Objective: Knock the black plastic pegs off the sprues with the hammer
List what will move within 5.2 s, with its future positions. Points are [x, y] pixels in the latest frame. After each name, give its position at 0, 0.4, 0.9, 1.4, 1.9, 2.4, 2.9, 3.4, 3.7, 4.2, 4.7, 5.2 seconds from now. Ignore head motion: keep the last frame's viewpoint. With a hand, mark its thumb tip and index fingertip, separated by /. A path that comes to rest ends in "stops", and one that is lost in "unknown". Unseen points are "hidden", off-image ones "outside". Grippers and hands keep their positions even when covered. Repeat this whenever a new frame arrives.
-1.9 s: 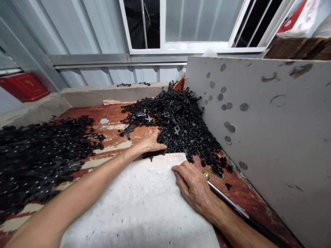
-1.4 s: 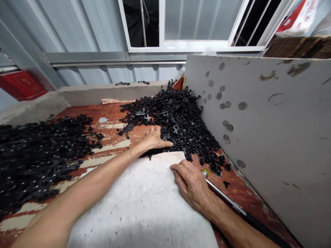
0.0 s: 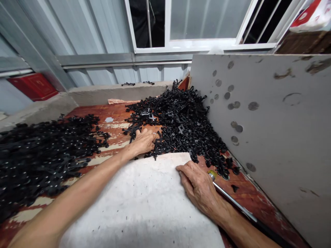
left hand: [152, 144]/[155, 144] [132, 127]/[132, 124] [132, 150]/[133, 150] [159, 150]/[160, 146] [154, 133]/[155, 131] [191, 127]/[183, 115] [197, 108]/[187, 92] [173, 98]/[170, 95] [155, 105]/[150, 98] [177, 120]/[182, 117] [150, 110]/[151, 108] [175, 119]/[170, 109]

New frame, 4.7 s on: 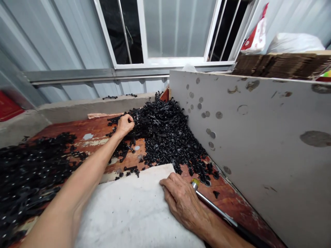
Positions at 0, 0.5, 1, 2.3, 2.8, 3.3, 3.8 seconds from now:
handful of black plastic pegs: hidden hidden hidden hidden [174, 147] [183, 143] [158, 190]
left hand: [132, 124]/[133, 122] [159, 130]/[153, 121] [143, 126]/[144, 116] [164, 141]/[163, 142] [168, 138]/[171, 135] [178, 129]/[184, 132] [151, 179]/[155, 177]
right hand: [170, 188]/[161, 190] [170, 188]/[161, 189] [170, 188]/[161, 190] [184, 160]/[177, 153] [173, 136]/[175, 132] [186, 128]/[183, 129] [163, 178]/[157, 180]

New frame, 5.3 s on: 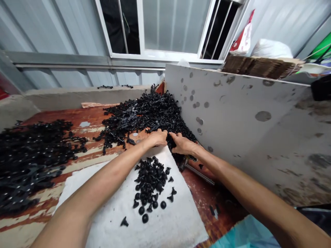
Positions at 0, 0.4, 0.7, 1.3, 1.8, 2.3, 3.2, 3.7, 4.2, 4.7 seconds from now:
handful of black plastic pegs: [170, 141] [169, 138] [156, 157] [153, 169] [153, 169] [153, 169] [153, 169] [153, 169] hidden hidden
left hand: [166, 142]/[166, 138] [167, 140]/[170, 139] [151, 161]/[157, 156] [115, 167]/[118, 163] [118, 168]/[120, 164] stops
right hand: [168, 145]/[168, 139] [167, 141]/[165, 134] [158, 163]/[151, 152] [140, 147]/[136, 145] [164, 140]/[164, 136] [151, 125]/[150, 119] [164, 128]/[163, 123] [159, 117]/[159, 113] [147, 105]/[154, 95] [150, 113]/[151, 107]

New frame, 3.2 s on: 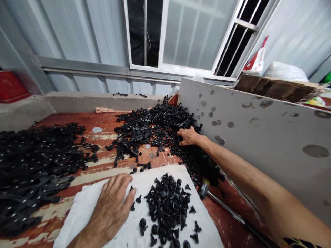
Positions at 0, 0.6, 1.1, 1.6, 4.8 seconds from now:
left hand: [132, 187]/[133, 182] [133, 188]/[133, 182] [130, 190]/[132, 181] [131, 189]/[132, 182] [132, 143]/[131, 146]
right hand: [179, 142]/[177, 137] [175, 131]/[174, 126] [161, 115]/[168, 107] [165, 124]/[165, 119] [162, 135]/[163, 131]

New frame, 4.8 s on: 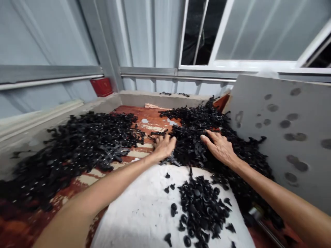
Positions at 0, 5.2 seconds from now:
left hand: [172, 136]/[170, 139] outside

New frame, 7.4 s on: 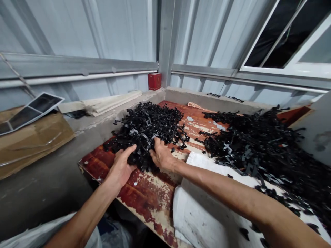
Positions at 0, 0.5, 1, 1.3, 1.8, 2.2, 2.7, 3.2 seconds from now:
bunch of black plastic sprues: [143, 146] [147, 144] [152, 144] [153, 143] [152, 148] [150, 155] [150, 167] [150, 197]
right hand: [153, 151]/[154, 143] [172, 117]/[176, 118] [165, 133]/[168, 133] [163, 132]/[166, 132] [159, 136]/[163, 132] [160, 145]/[163, 141] [164, 146]/[170, 141] [163, 164]/[169, 158]

